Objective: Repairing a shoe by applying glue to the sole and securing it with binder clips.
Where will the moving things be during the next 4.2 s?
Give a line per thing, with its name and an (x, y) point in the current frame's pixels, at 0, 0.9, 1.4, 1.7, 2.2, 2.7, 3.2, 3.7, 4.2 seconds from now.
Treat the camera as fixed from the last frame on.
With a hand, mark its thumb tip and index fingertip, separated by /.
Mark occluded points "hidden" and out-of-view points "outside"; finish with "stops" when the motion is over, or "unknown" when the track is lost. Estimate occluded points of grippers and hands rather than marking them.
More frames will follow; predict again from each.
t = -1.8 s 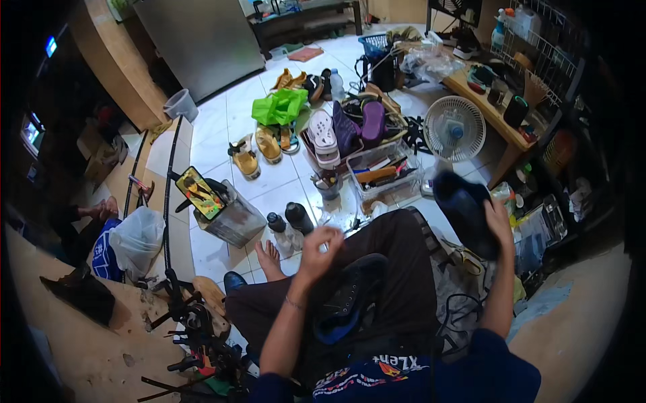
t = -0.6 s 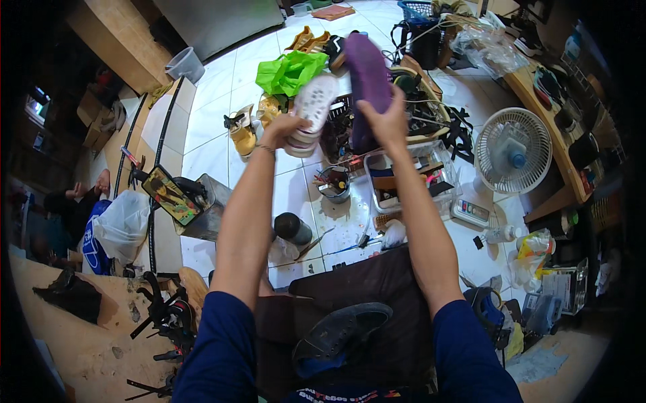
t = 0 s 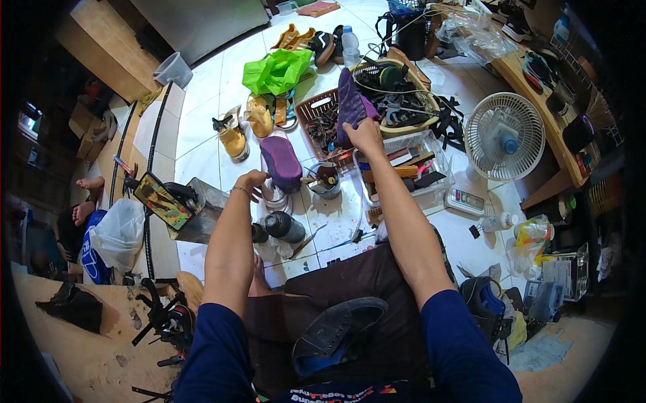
black sneaker with blue lining: (338, 333) (338, 333) (338, 333) (338, 333) (338, 333) (338, 333) (334, 338) (303, 341) (319, 338)
white clog: (276, 191) (279, 145) (279, 145) (279, 145) (279, 145) (279, 145) (279, 145) (279, 145) hidden
purple sneaker: (351, 107) (258, 162) (267, 177) stops
large black binder clip: hidden hidden hidden hidden hidden hidden (461, 260) (443, 296) (442, 282)
left hand: (271, 176)/(264, 182) (257, 300)/(255, 304) (261, 300)/(258, 305) (261, 301)/(258, 306) (261, 303)/(258, 306) (261, 302)/(257, 307) (354, 317)/(354, 291) (274, 330)/(255, 313) (273, 354)/(255, 343)
right hand: (344, 126)/(367, 122) (272, 175)/(272, 173) (333, 118)/(341, 117) (334, 143)/(343, 136) (340, 115)/(344, 127) (329, 105)/(334, 100) (468, 249)/(468, 225) (451, 299)/(451, 273) (442, 287)/(447, 264)

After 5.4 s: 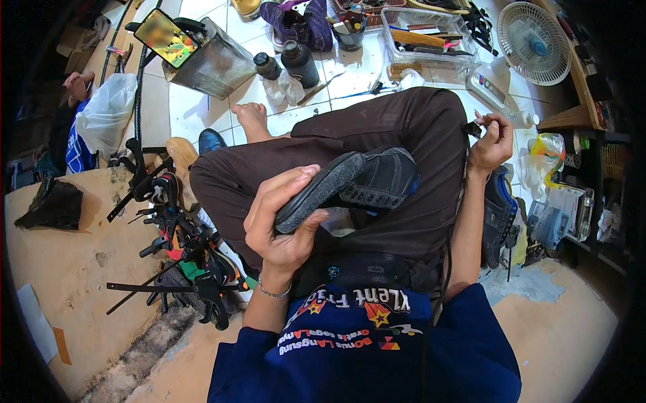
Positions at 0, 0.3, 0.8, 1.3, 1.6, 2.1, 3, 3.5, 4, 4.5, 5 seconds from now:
black sneaker with blue lining: (351, 186) (359, 184) (347, 198) (360, 207) (386, 208) (396, 212) (366, 186) (360, 179) (309, 196) (304, 220) (288, 226)
large black binder clip: (474, 129) (429, 169) (384, 172) (390, 165) (411, 162) (429, 173) (409, 161) (404, 145) (279, 200) (253, 280) (213, 279)
left hand: (336, 211)/(305, 177) (352, 210)/(319, 175) (375, 212)/(335, 181) (399, 219)/(354, 191) (418, 233)/(380, 193) (423, 246)/(391, 206) (386, 216)/(360, 165) (378, 212)/(345, 158) (282, 236)/(245, 188) (235, 266)/(230, 253) (228, 266)/(205, 203)
right hand: (497, 121)/(487, 116) (504, 165)/(476, 144) (447, 141)/(418, 150) (456, 105)/(419, 129) (503, 89)/(436, 115) (526, 106)/(469, 141) (414, 181)/(398, 143) (415, 177)/(392, 135) (338, 205)/(337, 171) (358, 243)/(337, 193) (363, 262)/(327, 182)

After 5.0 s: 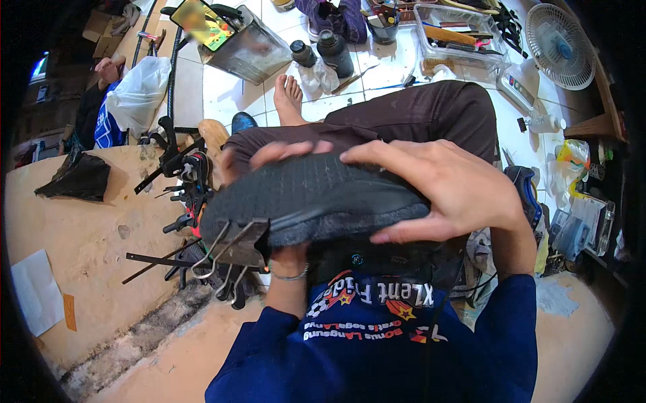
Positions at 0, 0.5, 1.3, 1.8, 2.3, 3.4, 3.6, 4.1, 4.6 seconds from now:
black sneaker with blue lining: (318, 201) (287, 189) (364, 167) (391, 168) (385, 145) (381, 175) (377, 177) (386, 180) (398, 177)
large black binder clip: (238, 244) (204, 230) (305, 174) hidden hidden (322, 199) (327, 208) (348, 211) (358, 203)
large black binder clip: hidden hidden hidden hidden hidden (496, 104) (487, 103) (489, 118) (491, 131)
left hand: (255, 232)/(240, 170) (301, 200)/(255, 148) (286, 225)/(249, 155) (358, 148)/(348, 137) (352, 134)/(349, 135) (341, 206)/(329, 172) (343, 210)/(328, 180) (356, 213)/(342, 180) (359, 218)/(354, 171)
right hand: (389, 241)/(360, 160) (337, 206)/(325, 151) (394, 167)/(391, 143) (380, 147)/(396, 139) outside (503, 117)/(506, 114) (497, 116)/(501, 105) (491, 120)/(481, 103) (488, 131)/(485, 110)

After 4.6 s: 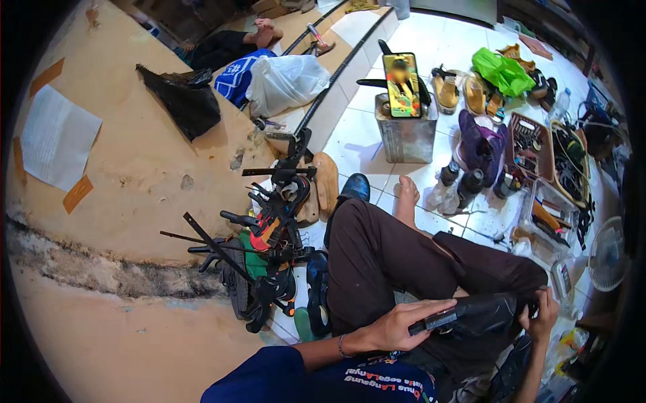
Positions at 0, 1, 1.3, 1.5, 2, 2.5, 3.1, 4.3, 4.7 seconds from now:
black sneaker with blue lining: (476, 317) (479, 317) (476, 315) (475, 318) (473, 324) (471, 322) (468, 306) (488, 304) (471, 314)
large black binder clip: (440, 321) (453, 347) (459, 357) (463, 369) (461, 382) (461, 380) (452, 321) (412, 342) (393, 356)
large black binder clip: (532, 305) (489, 321) (488, 324) (488, 331) (481, 345) (477, 343) (481, 303) hidden (432, 343)
left hand: (431, 330)/(454, 300) (443, 350)/(469, 327) (447, 358)/(471, 337) (449, 373)/(470, 354) (449, 382)/(466, 370) (446, 387)/(463, 367) (433, 332)/(457, 303) (401, 329)/(400, 318) (398, 351)/(408, 327)
right hand: (530, 304)/(537, 288) (514, 328)/(502, 326) (518, 336)/(502, 329) (520, 367)/(501, 338) (544, 356)/(501, 350) (542, 348)/(500, 347) (523, 305)/(517, 272) (492, 336)/(499, 324) (480, 350)/(501, 312)

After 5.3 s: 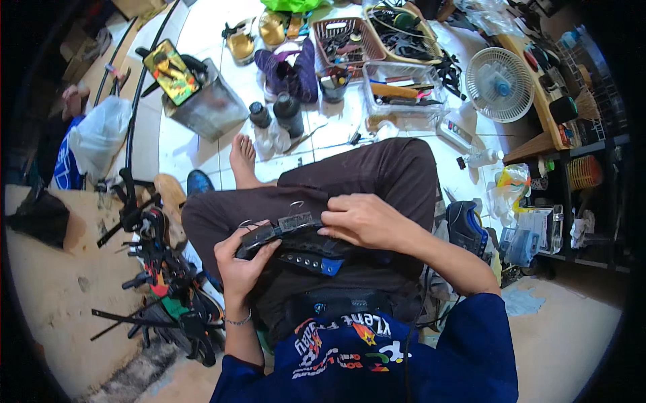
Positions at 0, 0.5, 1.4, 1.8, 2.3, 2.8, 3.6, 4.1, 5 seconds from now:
black sneaker with blue lining: (308, 247) (326, 213) (328, 213) (328, 212) (327, 212) (328, 212) (326, 213) (325, 204) (328, 234)
large black binder clip: (258, 237) (262, 192) (266, 193) (266, 194) (267, 194) (267, 192) (267, 185) (267, 185) hidden
large black binder clip: (296, 223) (290, 187) (294, 194) (294, 194) (295, 194) (296, 193) (295, 184) (296, 180) (306, 240)
large black binder clip: hidden hidden hidden hidden hidden hidden hidden (357, 7) (441, 157)
left hand: (275, 241)/(264, 228) (273, 198)/(270, 193) (277, 200)/(271, 195) (278, 200)/(271, 195) (278, 202)/(271, 196) (277, 199)/(270, 195) (275, 196)/(272, 192) (277, 193)/(273, 186) (287, 261)/(283, 242)
right hand: (325, 234)/(337, 222) (353, 56)/(362, 66) (361, 69)/(361, 61) (366, 73)/(362, 70) (361, 73)/(362, 68) (345, 57)/(351, 53) (353, 18)/(357, 21) (361, 4)/(364, 9) (440, 173)/(452, 154)

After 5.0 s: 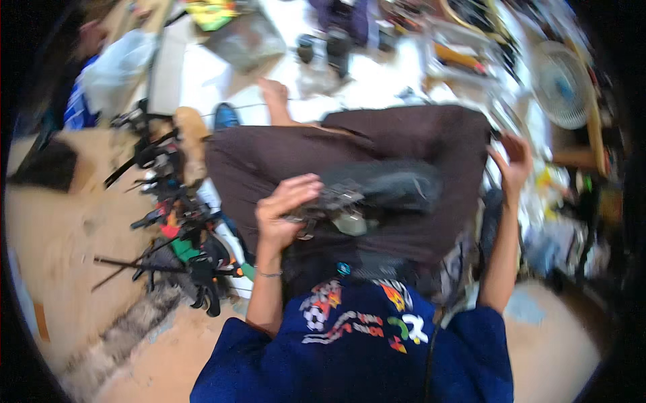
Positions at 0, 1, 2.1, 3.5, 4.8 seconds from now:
black sneaker with blue lining: (368, 191) (374, 152) (372, 155) (369, 156) (371, 164)
large black binder clip: hidden (298, 160) (300, 156) (297, 157) (282, 172)
large black binder clip: (343, 193) (328, 143) (333, 143) (329, 143) (315, 156)
large black binder clip: (495, 137) (432, 96) (424, 95) (423, 97) (423, 105)
left hand: (316, 213)/(317, 192) (311, 168)/(304, 152) (311, 168)/(305, 152) (309, 167)/(302, 151) (300, 174)/(288, 156)
right hand: (490, 152)/(506, 137) (424, 114)/(425, 86) (421, 109)/(422, 86) (422, 106)/(422, 88) (427, 123)/(434, 90)

